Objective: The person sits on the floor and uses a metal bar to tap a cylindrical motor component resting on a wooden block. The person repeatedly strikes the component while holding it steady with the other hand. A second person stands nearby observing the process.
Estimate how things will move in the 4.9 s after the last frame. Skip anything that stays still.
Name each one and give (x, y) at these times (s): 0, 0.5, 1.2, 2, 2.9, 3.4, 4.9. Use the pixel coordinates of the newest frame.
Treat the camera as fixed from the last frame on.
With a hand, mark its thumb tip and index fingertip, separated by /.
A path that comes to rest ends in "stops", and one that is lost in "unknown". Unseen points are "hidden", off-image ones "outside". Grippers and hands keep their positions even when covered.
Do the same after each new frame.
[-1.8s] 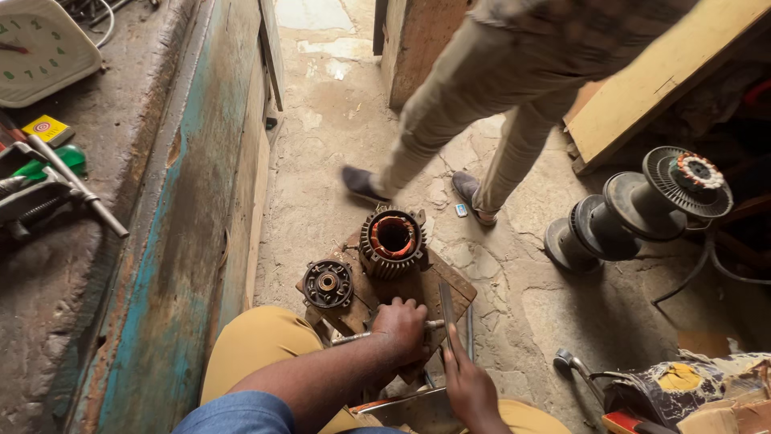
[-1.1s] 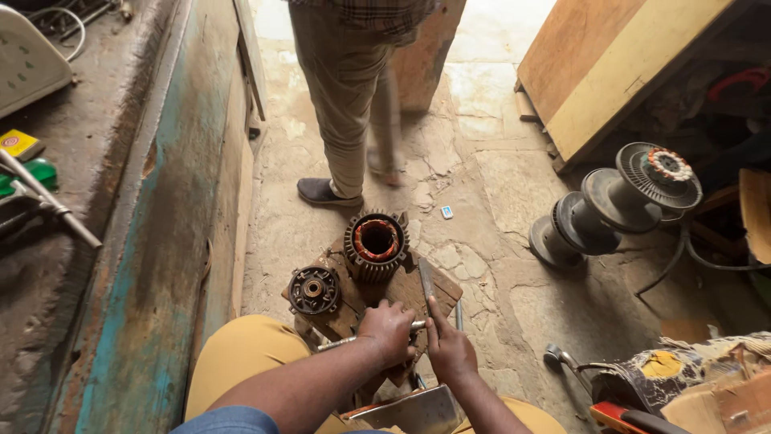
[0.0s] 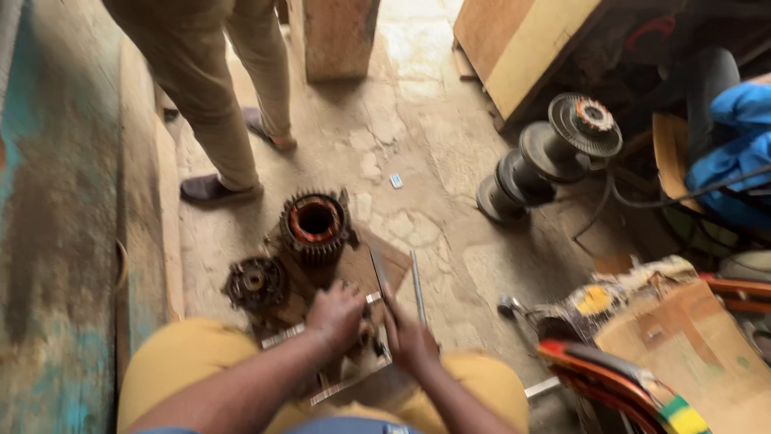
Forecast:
flat metal file: (384, 287) (438, 323) (415, 328) (405, 317) (383, 258) (399, 305) hidden
cylindrical motor rotor with steel shaft: (334, 315) (337, 301) (328, 296) (335, 302) (340, 301) (341, 302) (355, 297)
left hand: (365, 327)/(362, 291) (361, 321)/(341, 287) (349, 320)/(333, 271) (365, 320)/(358, 283) (368, 318)/(359, 285) (369, 314)/(360, 282) (383, 319)/(369, 292)
right hand: (387, 314)/(388, 285) (443, 355)/(441, 332) (421, 358)/(418, 334) (415, 352)/(412, 325) (385, 286)/(385, 262) (403, 336)/(403, 307) unknown

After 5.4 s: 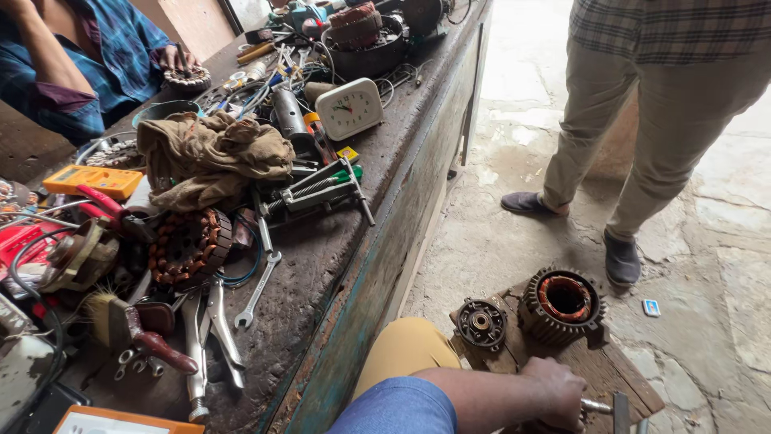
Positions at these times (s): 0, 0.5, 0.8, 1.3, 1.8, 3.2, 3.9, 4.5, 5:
flat metal file: hidden outside outside (594, 408) outside outside outside outside outside
cylindrical motor rotor with steel shaft: (553, 395) (545, 394) (540, 409) (535, 411) (541, 413) (537, 402) stops
left hand: outside/(562, 406) (566, 429)/(568, 398) outside/(568, 413) outside/(560, 417) outside/(578, 417) (565, 432)/(573, 402) (565, 430)/(562, 399) (562, 432)/(564, 396) outside/(564, 395)

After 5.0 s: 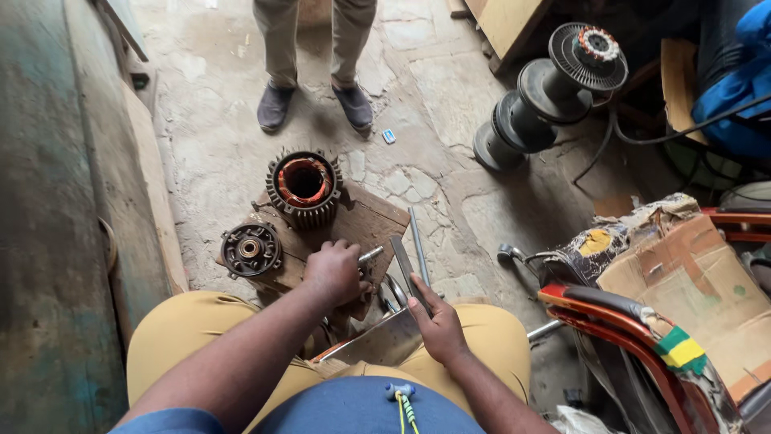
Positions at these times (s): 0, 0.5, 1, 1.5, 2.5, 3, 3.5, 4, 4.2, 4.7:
flat metal file: (408, 274) (405, 270) (401, 277) (402, 276) (381, 246) (390, 261) (414, 266) (402, 272) (397, 267) (378, 242)
right hand: (409, 298)/(412, 274) (408, 296)/(408, 272) (410, 305)/(408, 280) (410, 305)/(409, 276) (386, 271)/(386, 242) (392, 287)/(392, 256) (425, 288)/(421, 269) (416, 297)/(409, 277) (412, 297)/(405, 275) (387, 265)/(382, 243)

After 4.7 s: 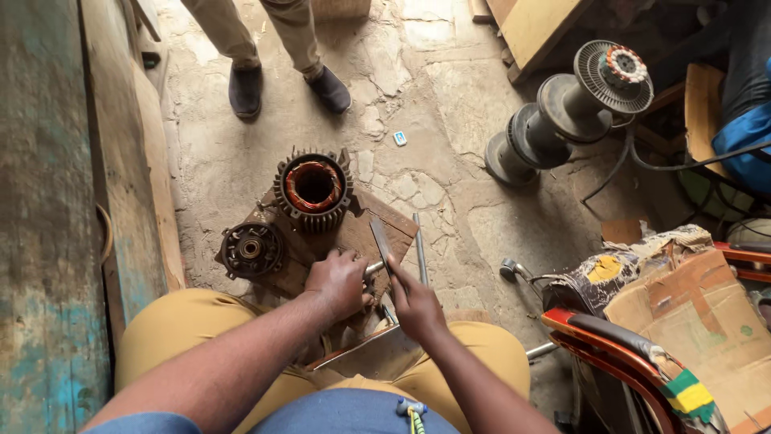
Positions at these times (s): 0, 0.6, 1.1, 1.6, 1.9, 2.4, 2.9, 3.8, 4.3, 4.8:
flat metal file: (387, 256) (392, 269) (384, 262) (382, 242) (401, 283) (397, 282) (389, 271) (374, 247) (379, 240) (382, 251)
left hand: (367, 298)/(362, 265) (365, 301)/(359, 268) (363, 307)/(356, 275) (366, 306)/(360, 278) (369, 306)/(364, 277) (367, 307)/(361, 279) (364, 310)/(358, 281) (360, 308)/(356, 270) stops
right hand: (394, 281)/(391, 257) (401, 297)/(398, 272) (389, 288)/(387, 264) (389, 273)/(389, 250) (402, 308)/(404, 284) (398, 304)/(400, 280) (392, 296)/(394, 270) (376, 269)/(377, 250) (379, 267)/(379, 248) (382, 276)/(382, 253)

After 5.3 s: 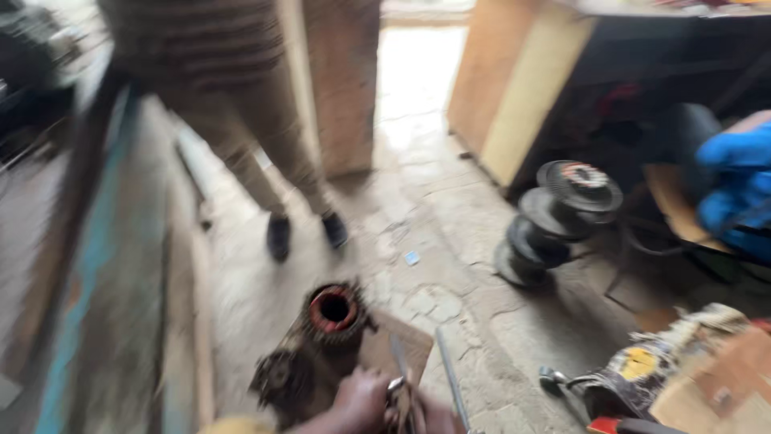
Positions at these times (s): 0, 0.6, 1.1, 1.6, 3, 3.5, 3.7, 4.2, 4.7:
flat metal file: (401, 364) (407, 358) (420, 371) (421, 372) (426, 422) (424, 386) (421, 383) (421, 353) (417, 343)
cylindrical motor rotor with steel shaft: (366, 401) (367, 404) (372, 404) (373, 399) stops
left hand: (390, 418)/(385, 392) (395, 427)/(385, 395) (400, 433)/(388, 395) (405, 427)/(391, 391) (401, 409)/(384, 383) (405, 398)/(391, 372) stops
right hand: (411, 392)/(408, 370) (415, 386)/(414, 364) (424, 397)/(421, 371) (421, 390)/(419, 366) outside/(434, 424) (428, 407)/(426, 377) (421, 410)/(423, 376) (425, 373)/(425, 352) (417, 354)/(418, 333)

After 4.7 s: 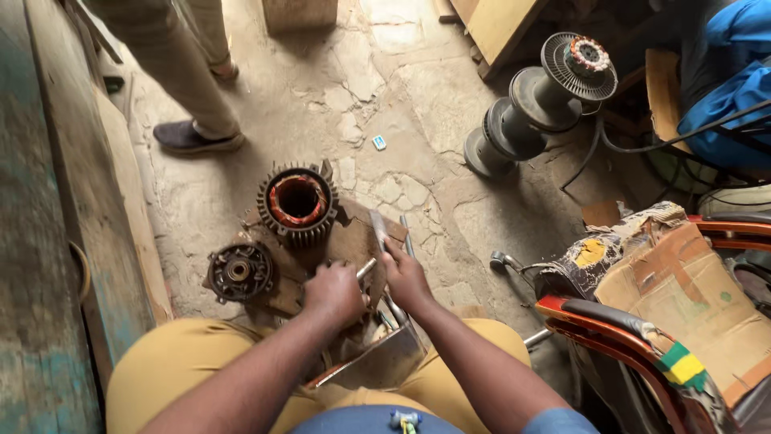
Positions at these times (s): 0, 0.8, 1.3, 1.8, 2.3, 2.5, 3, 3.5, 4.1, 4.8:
flat metal file: (383, 241) (386, 271) (389, 255) (369, 250) (367, 249) (383, 274) (381, 272) (380, 270) (401, 275) (384, 278)
right hand: (383, 253)/(385, 232) (395, 294)/(392, 270) (402, 281)/(398, 260) (378, 276)/(373, 254) (376, 271)/(369, 251) (388, 294)/(382, 268) (387, 295)/(380, 269) (386, 292)/(381, 266) (410, 297)/(405, 276) (388, 297)/(383, 270)

